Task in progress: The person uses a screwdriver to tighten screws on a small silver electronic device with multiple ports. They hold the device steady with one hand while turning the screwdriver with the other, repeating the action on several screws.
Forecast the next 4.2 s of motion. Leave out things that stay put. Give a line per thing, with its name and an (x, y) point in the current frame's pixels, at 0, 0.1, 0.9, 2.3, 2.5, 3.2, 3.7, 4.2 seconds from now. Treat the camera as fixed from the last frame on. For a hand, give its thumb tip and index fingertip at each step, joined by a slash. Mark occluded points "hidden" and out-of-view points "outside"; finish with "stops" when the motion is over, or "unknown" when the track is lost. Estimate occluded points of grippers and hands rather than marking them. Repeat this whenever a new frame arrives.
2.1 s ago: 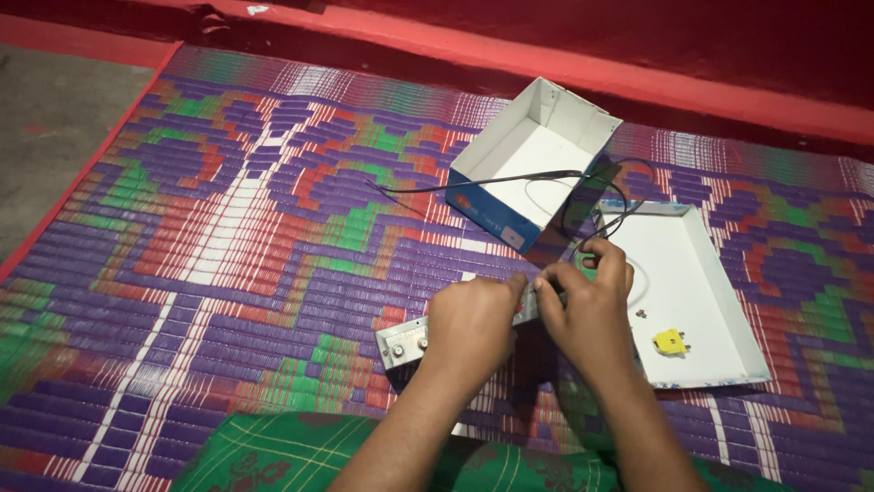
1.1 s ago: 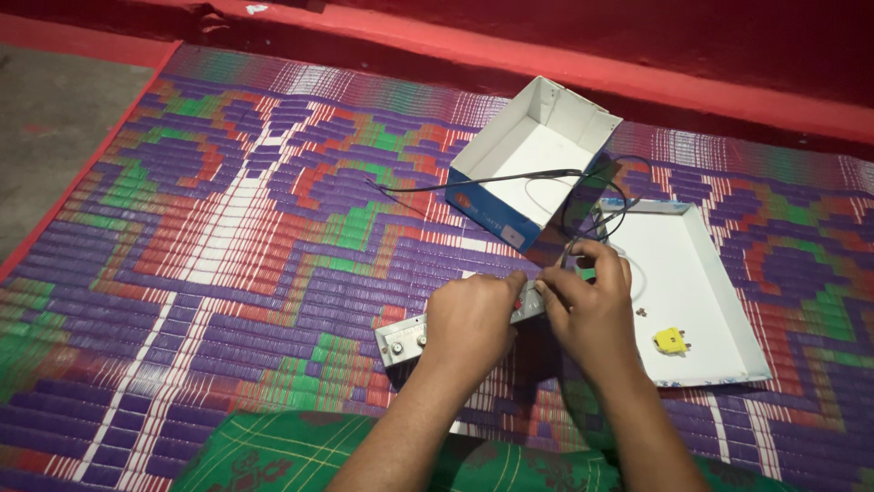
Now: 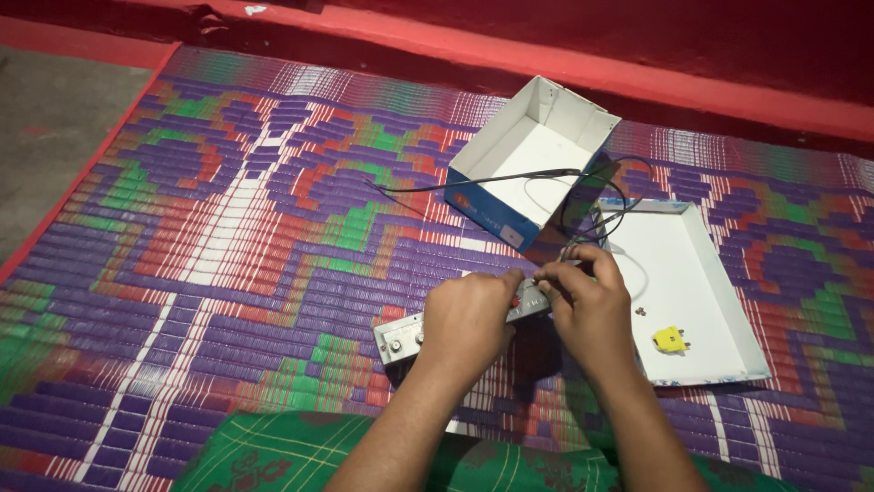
gray-handled screwdriver: hidden hidden hidden (609, 287) (656, 248) (616, 257) stops
right hand: (542, 287)/(545, 272) (549, 289)/(542, 273) (544, 295)/(538, 274) (615, 299)/(610, 292) (679, 250)/(684, 236) (656, 253)/(665, 223) (656, 248)/(667, 220) (635, 250)/(652, 216)

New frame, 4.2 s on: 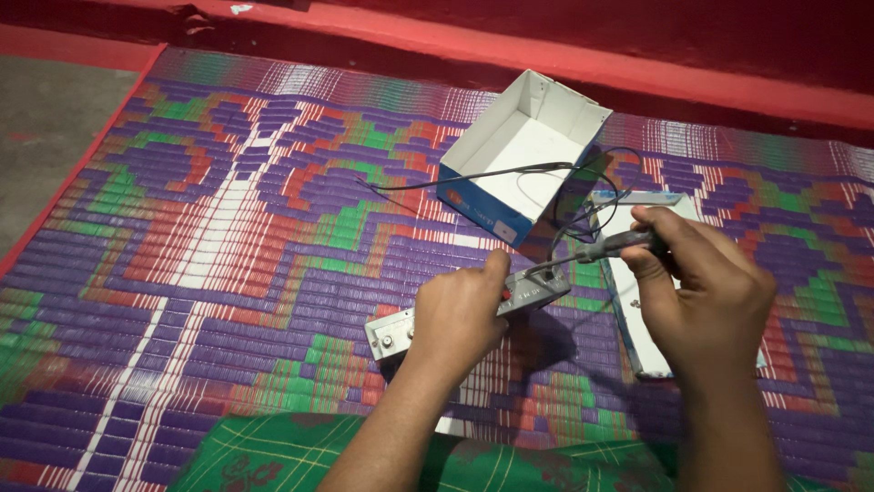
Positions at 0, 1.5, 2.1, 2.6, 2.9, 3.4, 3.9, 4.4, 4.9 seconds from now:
gray-handled screwdriver: (601, 250) (591, 256) (598, 259) (586, 257) (593, 257) (594, 255) (583, 257) (596, 254) (587, 259)
left hand: (492, 314)/(495, 272) (520, 325)/(502, 262) (519, 322)/(499, 268) stops
right hand: (623, 242)/(639, 208) (616, 256)/(631, 227) (615, 251)/(659, 226) (636, 257)/(621, 213) (608, 254)/(643, 228) (611, 246)/(638, 219) (601, 249)/(616, 224) (615, 249)/(641, 211) (602, 254)/(619, 227)

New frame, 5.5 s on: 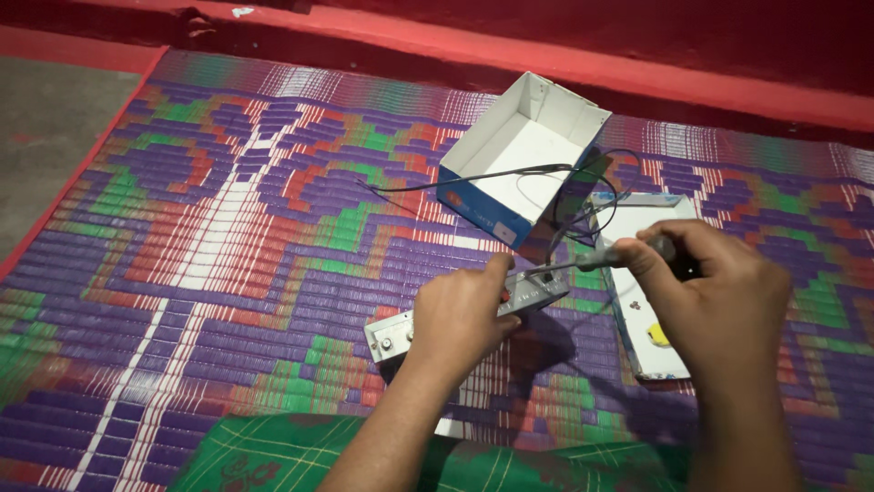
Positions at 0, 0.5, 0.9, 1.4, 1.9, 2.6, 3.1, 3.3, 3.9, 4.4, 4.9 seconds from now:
gray-handled screwdriver: (598, 258) (606, 258) (600, 253) (585, 258) (582, 261) (587, 273) (591, 276) (591, 272) (589, 269) (585, 277) (585, 277)
left hand: (514, 320)/(504, 265) (514, 321)/(504, 264) (513, 321)/(503, 265) (514, 323)/(503, 264) (520, 321)/(502, 255) (543, 299)/(528, 273) (544, 291)/(534, 279) (542, 291)/(534, 280) (542, 294)/(517, 290) (536, 285)/(520, 291) (533, 288)/(516, 295)
right hand: (619, 243)/(644, 239) (642, 241)/(657, 215) (632, 237)/(645, 213) (601, 249)/(624, 219) (582, 234)/(631, 253) (572, 248)/(650, 279) (581, 273)/(631, 248) (619, 300)/(615, 245) (588, 258)/(632, 247) (591, 302)/(591, 246) (579, 262)/(633, 270)

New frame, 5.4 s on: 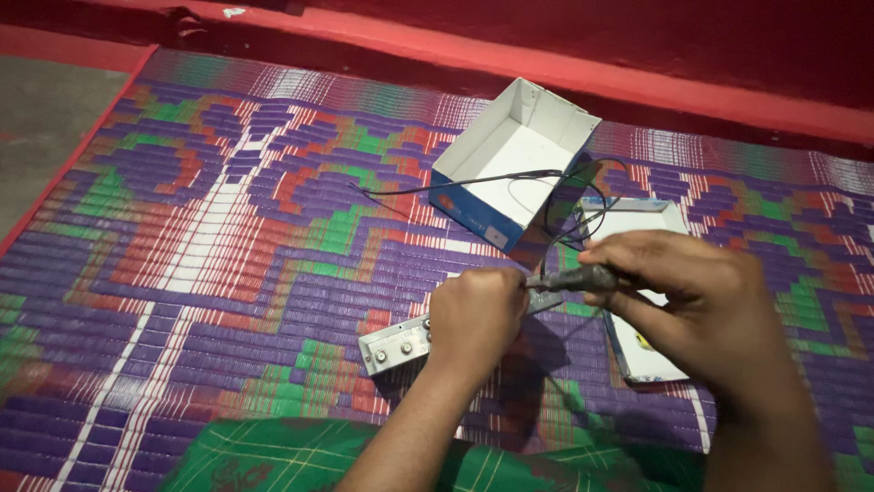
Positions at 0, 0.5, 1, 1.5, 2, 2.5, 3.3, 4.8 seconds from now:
gray-handled screwdriver: (571, 280) (582, 260) (589, 265) (581, 273) (581, 268) (584, 271) stops
left hand: (524, 286)/(513, 293) (524, 283)/(512, 290) (521, 323)/(510, 274) (531, 290)/(523, 278) (531, 294)/(521, 281) (530, 290)/(515, 286) (533, 316)/(519, 278) (529, 315)/(514, 272)
right hand: (589, 295)/(586, 249) (597, 260)/(610, 225) (603, 248)/(632, 243) (579, 257)/(637, 287) (600, 276)/(605, 244) (583, 248)/(642, 281) (594, 258)/(625, 236) (603, 249)/(635, 254)

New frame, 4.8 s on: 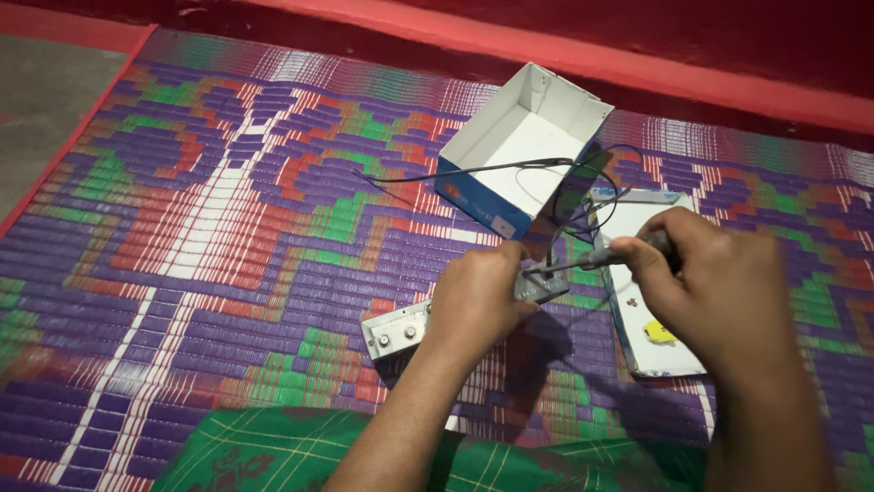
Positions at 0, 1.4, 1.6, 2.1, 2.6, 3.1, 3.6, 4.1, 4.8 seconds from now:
gray-handled screwdriver: (597, 258) (598, 258) (600, 260) (633, 241) (620, 252) (608, 251) (598, 254) (585, 251) (578, 256)
left hand: (533, 307)/(519, 263) (531, 307)/(512, 274) (531, 307)/(512, 273) (534, 309)/(524, 268) (532, 306)/(507, 226) (532, 309)/(504, 231) (530, 309)/(504, 239) (544, 295)/(534, 253) (544, 315)/(523, 246)
right hand: (612, 241)/(644, 247) (622, 216)/(647, 259) (608, 233)/(633, 227) (677, 234)/(680, 217) (647, 237)/(685, 218) (630, 236)/(664, 218) (613, 249)/(641, 223) (605, 243)/(629, 212) (578, 258)/(612, 241)

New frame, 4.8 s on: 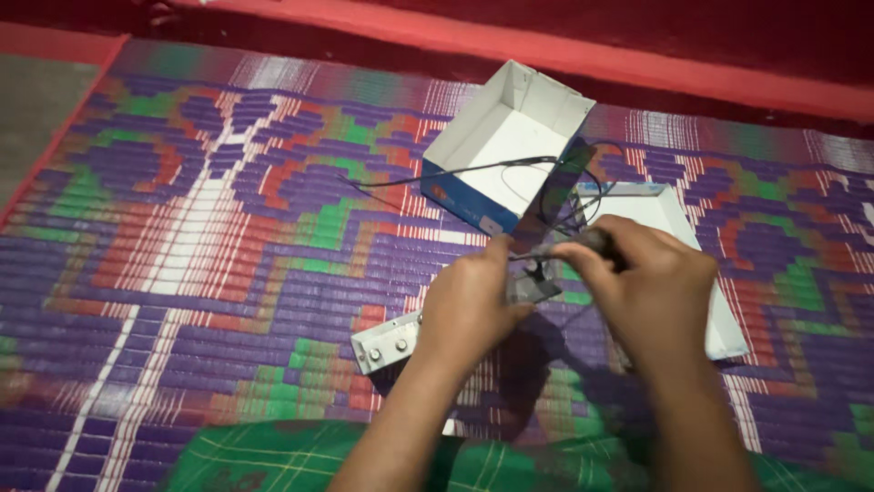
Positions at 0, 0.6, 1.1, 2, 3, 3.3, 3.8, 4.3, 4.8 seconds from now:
gray-handled screwdriver: (561, 250) (599, 241) (591, 247) (591, 245) (577, 253) (573, 256) (575, 251) (577, 253) (581, 245)
left hand: (530, 310)/(507, 242) (511, 308)/(504, 248) (515, 306)/(504, 254) (513, 307)/(501, 256) (532, 280)/(514, 261) (525, 270)/(508, 271) (521, 271)/(502, 274) (527, 276)/(511, 274) (522, 271)/(507, 280)
right hand: (560, 252)/(594, 234) (635, 217)/(648, 193) (621, 217)/(642, 204) (622, 216)/(645, 204) (579, 229)/(637, 261) (561, 243)/(624, 246) (593, 250)/(595, 218) (581, 227)/(620, 236) (599, 264)/(612, 210)

